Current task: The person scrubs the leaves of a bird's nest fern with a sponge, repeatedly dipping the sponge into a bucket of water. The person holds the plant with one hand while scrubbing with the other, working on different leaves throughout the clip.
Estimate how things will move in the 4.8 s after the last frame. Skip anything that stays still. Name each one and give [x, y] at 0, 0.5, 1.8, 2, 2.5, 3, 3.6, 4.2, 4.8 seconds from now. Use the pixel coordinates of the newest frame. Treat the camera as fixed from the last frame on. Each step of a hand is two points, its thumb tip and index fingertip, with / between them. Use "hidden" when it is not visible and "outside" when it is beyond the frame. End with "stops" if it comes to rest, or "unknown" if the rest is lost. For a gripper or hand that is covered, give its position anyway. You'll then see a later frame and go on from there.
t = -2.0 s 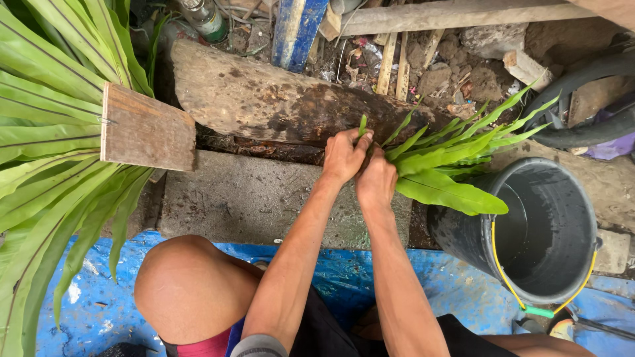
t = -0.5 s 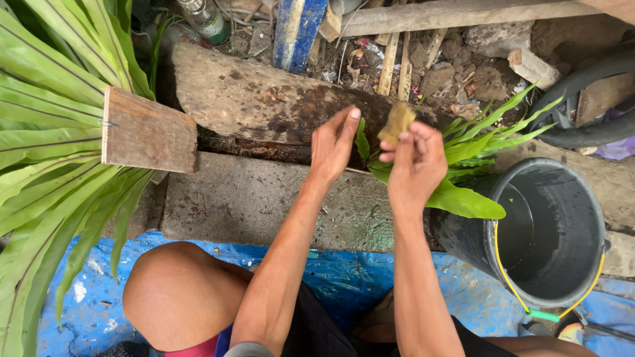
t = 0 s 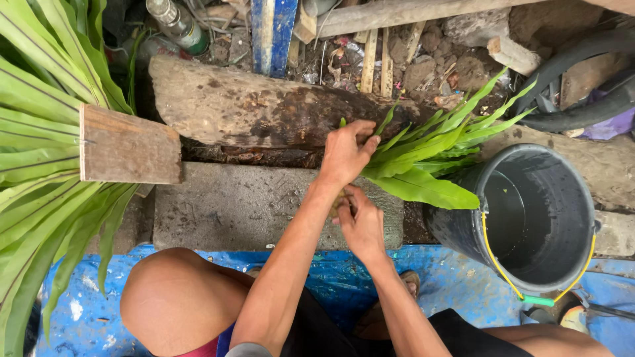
small bird's nest fern on wooden board: [409, 159] [410, 154] [409, 200] [403, 207] [404, 215] [405, 214] [412, 215] [415, 204] [405, 193]
yellow-brown sponge: [347, 206] [336, 218] [366, 292] [391, 340] [551, 214] [505, 212] [357, 211] [346, 202] [351, 206]
left hand: [373, 139]/[372, 123] [361, 144]/[368, 135] [347, 224]/[347, 222] [343, 227]/[345, 224] [348, 228]/[348, 211] [356, 225]/[355, 201] [354, 224]/[345, 206] [383, 266]/[354, 215] [345, 215]/[356, 174]
right hand: [343, 203]/[342, 188] [348, 216]/[342, 207] [372, 294]/[366, 284] [403, 339]/[391, 326] [559, 217]/[553, 210] [504, 218]/[511, 213] [357, 220]/[358, 207] [355, 214]/[352, 201] [358, 212]/[358, 201]

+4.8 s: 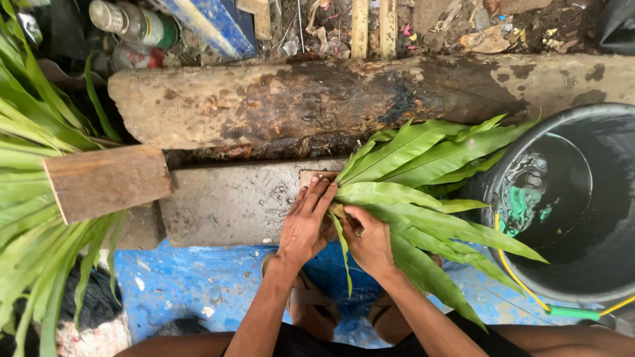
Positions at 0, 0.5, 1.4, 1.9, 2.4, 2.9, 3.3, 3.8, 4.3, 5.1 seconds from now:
small bird's nest fern on wooden board: [397, 196] [390, 207] [387, 223] [391, 219] [398, 219] [409, 223] [408, 234] [423, 256] [419, 245] [397, 228]
yellow-brown sponge: [337, 211] [329, 210] [310, 287] [394, 331] [401, 268] [350, 194] [355, 189] [363, 183] [375, 210] [509, 205]
left hand: [328, 224]/[332, 181] [324, 223]/[325, 206] [266, 241]/[320, 212] [324, 216]/[316, 194] [347, 217]/[349, 191] [339, 216]/[338, 192] [348, 231]/[339, 194] [365, 242]/[342, 192] [386, 265]/[358, 204] [376, 242]/[373, 203]
right hand: [345, 218]/[346, 205] [339, 217]/[334, 202] [326, 294]/[310, 287] [410, 338]/[402, 327] [411, 271]/[412, 255] [351, 196]/[351, 183] [353, 197]/[349, 198] [368, 204]/[362, 195] [378, 219]/[375, 202] [517, 213]/[518, 202]

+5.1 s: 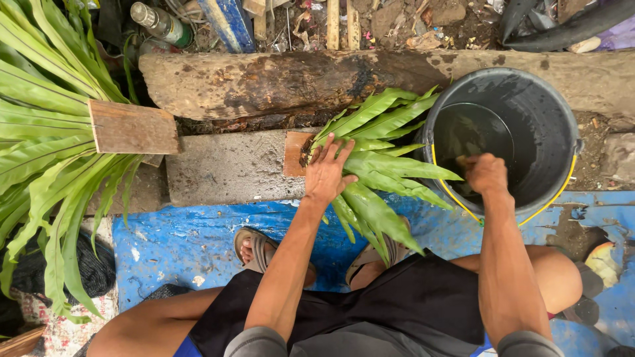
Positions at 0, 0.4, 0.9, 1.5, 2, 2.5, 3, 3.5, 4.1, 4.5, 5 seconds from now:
small bird's nest fern on wooden board: [369, 164] [368, 161] [366, 158] [367, 149] [365, 160] [374, 171] [365, 164] [363, 158] [377, 154] [353, 156] [362, 155]
yellow-brown sponge: [462, 164] [482, 149] [450, 142] hidden hidden [399, 137] [416, 165] [381, 145] [372, 134] [366, 127] [360, 119]
left hand: [354, 178]/[350, 142] [342, 164]/[349, 139] [329, 153]/[323, 139] [334, 159]/[329, 137] [368, 171]/[348, 127] [361, 154]/[351, 115] [325, 175]/[330, 160] [349, 140]/[338, 124] [329, 122]/[330, 114] [338, 117]/[336, 103] [341, 136]/[344, 103]
right hand: [469, 169]/[469, 161] [492, 149]/[490, 142] [456, 149]/[457, 143] [340, 154]/[338, 149] [358, 165]/[356, 144] [409, 147]/[407, 134] [427, 168]/[422, 158] [389, 146]/[384, 139] [333, 128]/[332, 130] [346, 115]/[344, 111] [360, 114]/[359, 109]

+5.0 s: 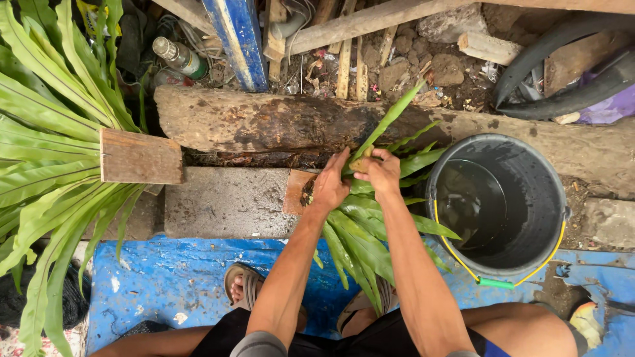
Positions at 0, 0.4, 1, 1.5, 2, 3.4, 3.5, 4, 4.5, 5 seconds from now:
small bird's nest fern on wooden board: [364, 200] [361, 203] [366, 201] [365, 199] [359, 201] [350, 202] [344, 204] [322, 182] [295, 187] [302, 164]
yellow-brown sponge: [363, 165] [379, 152] [408, 128] [439, 103] [501, 180] [462, 197] [464, 198] [399, 166] [294, 147] [287, 183]
left hand: [344, 180]/[350, 149] [342, 173]/[350, 153] [339, 179]/[353, 158] [337, 179]/[351, 158] [308, 176]/[312, 160] [284, 222]/[281, 208] [278, 227]/[275, 213] [255, 195]/[252, 191] [246, 198]/[245, 185] [243, 192]/[243, 187]
right hand: [365, 160]/[363, 154] [357, 161]/[353, 156] [377, 135]/[379, 138] [433, 93]/[436, 92] [497, 187]/[494, 179] [460, 206]/[458, 193] [461, 204]/[459, 192] [403, 177]/[404, 162] [309, 163]/[291, 147] [328, 193]/[300, 182]

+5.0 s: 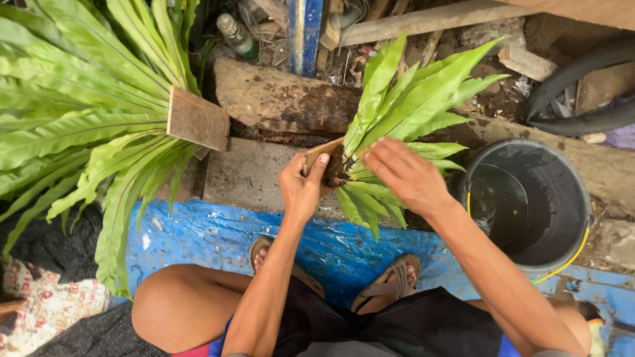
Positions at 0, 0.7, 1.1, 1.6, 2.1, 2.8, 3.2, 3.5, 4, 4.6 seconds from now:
small bird's nest fern on wooden board: [382, 139] [380, 146] [370, 136] [368, 139] [370, 137] [379, 130] [358, 105] [404, 107] [412, 96] [397, 108]
yellow-brown sponge: [365, 155] [394, 136] [377, 151] [387, 161] [406, 181] [439, 214] [385, 222] [384, 192] hidden hidden
left hand: [324, 158]/[322, 154] [319, 157]/[320, 155] [309, 152]/[311, 150] [304, 154]/[306, 150] [302, 157]/[305, 154] [301, 158]/[306, 150] [329, 169]/[322, 149] [348, 171]/[339, 162] [354, 180]/[345, 165] [390, 180]/[373, 169]
right hand: [401, 168]/[380, 154] [402, 146]/[391, 130] [387, 164]/[375, 146] [397, 175]/[389, 162] [403, 171]/[385, 160] [444, 218]/[444, 206] [383, 208]/[380, 207] [377, 168]/[386, 166] [350, 169]/[376, 172] [371, 176]/[382, 173]

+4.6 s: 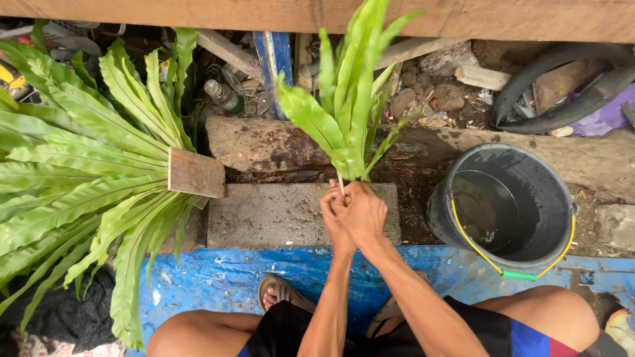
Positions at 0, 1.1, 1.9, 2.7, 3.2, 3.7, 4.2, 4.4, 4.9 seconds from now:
small bird's nest fern on wooden board: [349, 134] [325, 193] [322, 194] [319, 190] [315, 192] [318, 189] [311, 187] [307, 187] [296, 185]
yellow-brown sponge: hidden hidden [321, 248] [333, 207] [324, 204] [315, 202] [306, 199] [302, 198] [293, 194]
left hand: [357, 198]/[341, 191] [307, 213]/[298, 205] [308, 203]/[309, 206] [311, 198]/[309, 211] [308, 196]/[317, 209] [306, 200]/[314, 214] [296, 198]/[299, 189] [294, 196]/[294, 188] [277, 198]/[281, 184]
right hand: [338, 197]/[347, 193] [362, 233]/[364, 231] [321, 249]/[309, 237] [330, 215]/[338, 198] [326, 209]/[325, 203] [320, 206]/[317, 200] [314, 203]/[312, 196] [303, 202]/[302, 197] [297, 199]/[296, 192]

